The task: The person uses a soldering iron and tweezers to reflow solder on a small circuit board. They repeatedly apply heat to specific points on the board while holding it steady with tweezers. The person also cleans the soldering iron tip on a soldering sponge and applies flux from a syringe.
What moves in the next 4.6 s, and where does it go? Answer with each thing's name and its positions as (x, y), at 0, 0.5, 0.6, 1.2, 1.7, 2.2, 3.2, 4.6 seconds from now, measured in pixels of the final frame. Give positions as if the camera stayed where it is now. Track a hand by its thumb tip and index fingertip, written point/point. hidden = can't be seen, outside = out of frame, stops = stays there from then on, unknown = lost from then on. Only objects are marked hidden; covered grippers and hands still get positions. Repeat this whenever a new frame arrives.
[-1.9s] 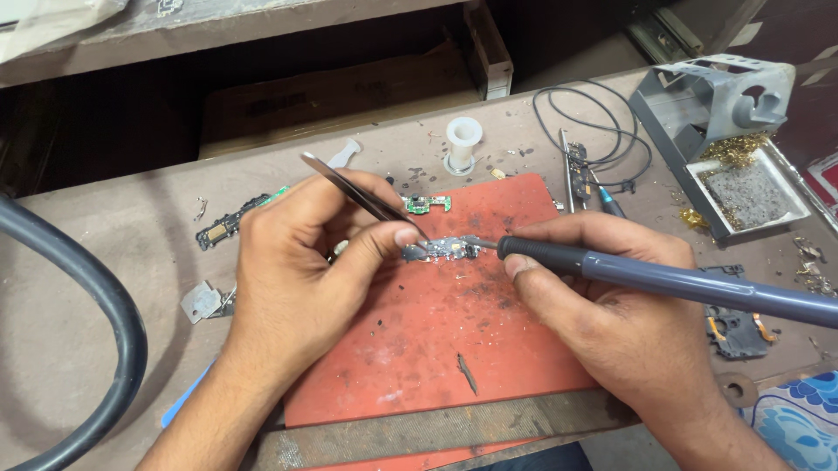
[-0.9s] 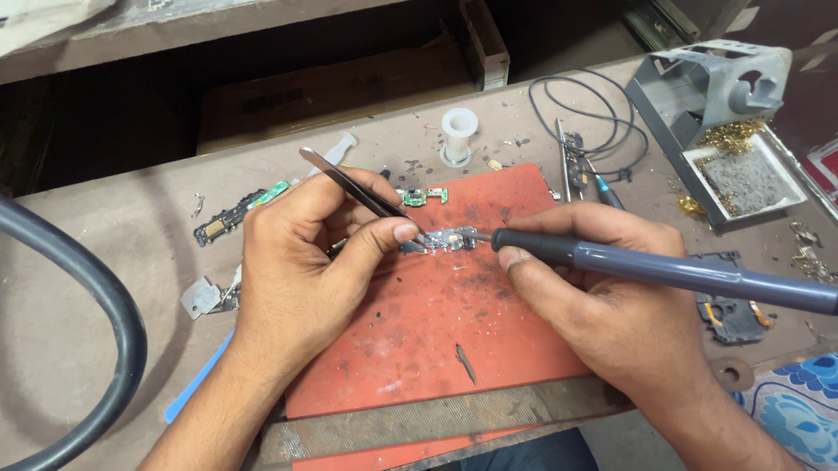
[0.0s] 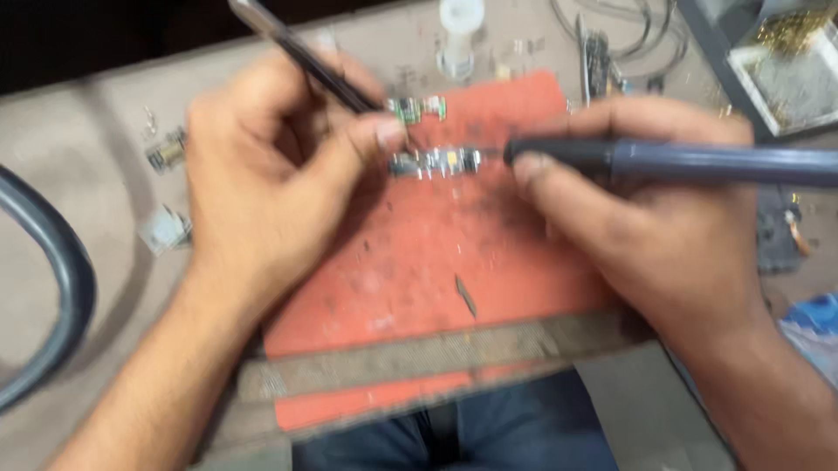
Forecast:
blue-grey soldering iron: (668, 161) (654, 182) (651, 186) (650, 197) (652, 200) (653, 202) (653, 219) (569, 273)
metal tweezers: (321, 69) (329, 113) (344, 122) (384, 158) (376, 159) (398, 161) (355, 120) (359, 117)
small dark circuit board: (436, 162) (436, 162) (436, 162) (436, 162) (436, 162) (436, 162) (436, 162) (430, 183)
left hand: (393, 124)/(378, 109) (377, 163)/(364, 137) (397, 164)/(385, 139) (427, 194)/(418, 164) (412, 197)/(404, 174) (422, 195)/(415, 178) (399, 151)/(383, 153) (401, 145)/(385, 147)
right hand: (514, 160)/(514, 147) (518, 190)/(514, 176) (518, 193)/(514, 179) (515, 198)/(510, 177) (516, 201)/(511, 180) (511, 200)/(509, 180) (512, 181)/(512, 135) (482, 209)/(470, 164)

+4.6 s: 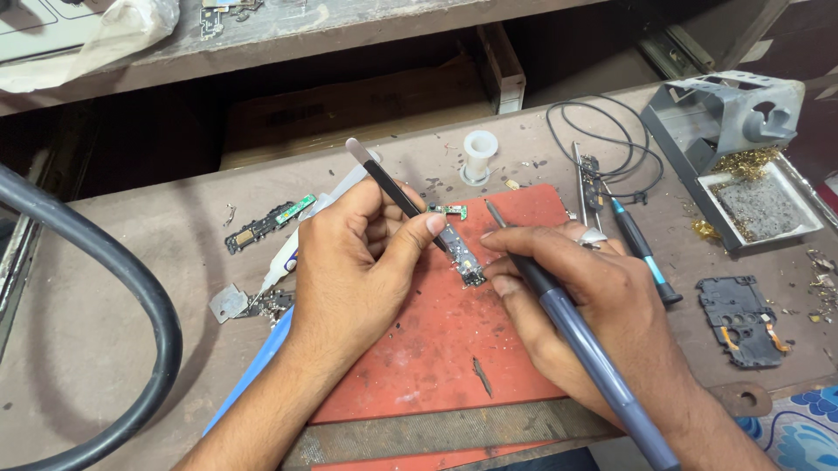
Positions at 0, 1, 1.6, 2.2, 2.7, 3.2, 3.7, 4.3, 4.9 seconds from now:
blue-grey soldering iron: (583, 343) (673, 293) (663, 301) (669, 297) (669, 297) (673, 295) (669, 295) (670, 295) (662, 290)
metal tweezers: (398, 195) (393, 182) (390, 192) (439, 282) (430, 305) stops
flux syringe: (314, 209) (314, 209) (314, 209) (314, 209) (338, 200) (316, 129) (393, 154) (391, 155) (401, 164)
left hand: (434, 221)/(420, 221) (428, 210)/(417, 210) (425, 221)/(412, 212) (395, 294)/(395, 276) (314, 192)/(328, 165) (319, 151)/(297, 132) (396, 180)/(330, 14) (415, 174)/(301, 33) (418, 196)/(308, 66)
right hand: (505, 280)/(494, 242) (564, 239)/(562, 215) (540, 256)/(547, 237) (559, 237)/(560, 219) (559, 235)/(561, 220) (560, 233)/(562, 217) (559, 234)/(561, 219) (560, 233)/(559, 222) (553, 234)/(554, 224)

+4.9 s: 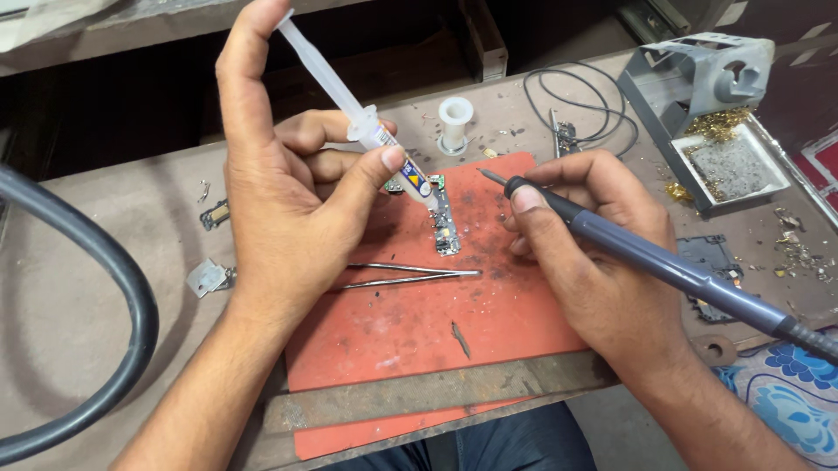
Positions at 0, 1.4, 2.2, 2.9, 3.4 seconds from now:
left hand: (386, 160)/(262, 20) (381, 151)/(278, 39) (377, 159)/(281, 51) (378, 140)/(288, 31) (376, 141)/(278, 32)

